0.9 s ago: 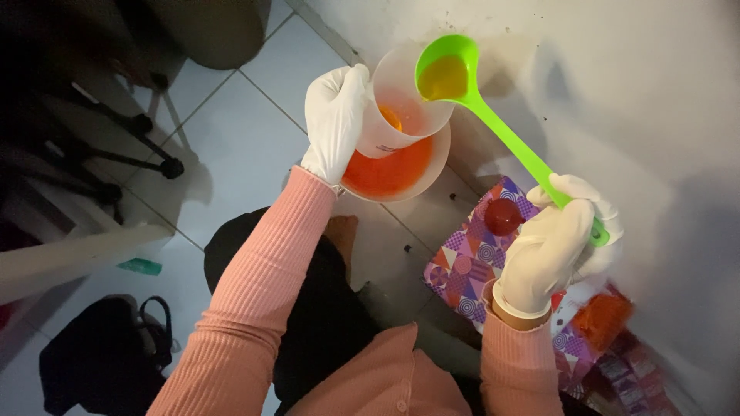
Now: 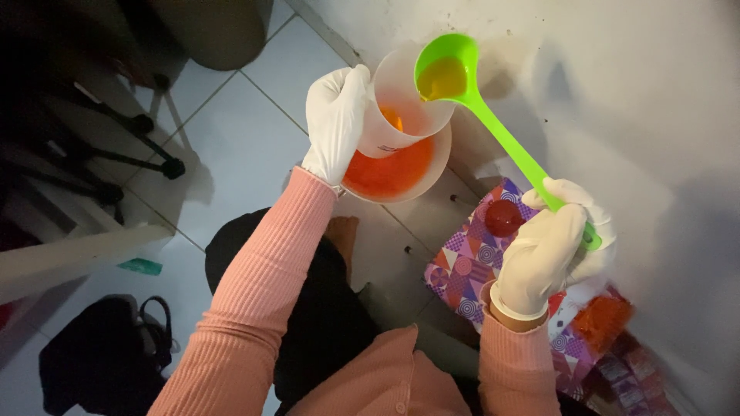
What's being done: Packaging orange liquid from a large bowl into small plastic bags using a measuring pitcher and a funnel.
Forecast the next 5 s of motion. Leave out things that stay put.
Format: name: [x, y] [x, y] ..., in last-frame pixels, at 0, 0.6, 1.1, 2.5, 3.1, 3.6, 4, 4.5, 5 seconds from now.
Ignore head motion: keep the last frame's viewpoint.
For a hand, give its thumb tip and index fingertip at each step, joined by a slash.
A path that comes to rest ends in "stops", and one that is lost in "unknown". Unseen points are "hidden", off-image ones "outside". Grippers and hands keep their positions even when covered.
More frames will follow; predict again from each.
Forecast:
right hand: [573, 212]/[553, 192] [575, 213]/[555, 193] [576, 210]/[555, 192] [566, 214]/[544, 193] [557, 217]/[537, 198] [551, 216]/[531, 197] [548, 214]/[525, 198] [536, 213]/[512, 203] [527, 212]/[499, 205]

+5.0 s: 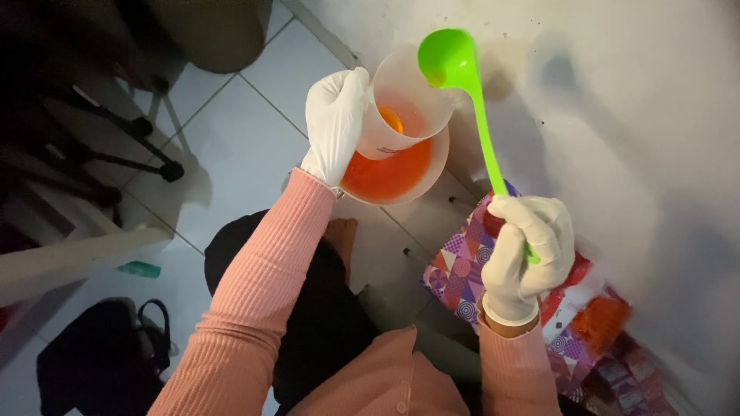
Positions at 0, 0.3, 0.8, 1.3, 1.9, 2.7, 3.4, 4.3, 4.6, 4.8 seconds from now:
green plastic ladle: [481, 118] [466, 128] [453, 142] [503, 139] [426, 155] [419, 172] [435, 173] [516, 144] [496, 138] [491, 135]
left hand: [364, 87]/[351, 111] [364, 85]/[347, 109] [360, 87]/[338, 107] [358, 91]/[333, 105] [356, 84]/[334, 105] [355, 74]/[347, 105] [354, 77]/[349, 105] [358, 90]/[337, 107] [367, 100]/[343, 109] [369, 97]/[352, 115]
right hand: [524, 214]/[497, 206] [485, 214]/[469, 204] [474, 217]/[460, 204] [528, 222]/[525, 198] [426, 198]/[424, 182] [439, 193]/[428, 187] [491, 204]/[474, 191] [623, 214]/[597, 198] [597, 211]/[578, 199] [594, 210]/[584, 199]

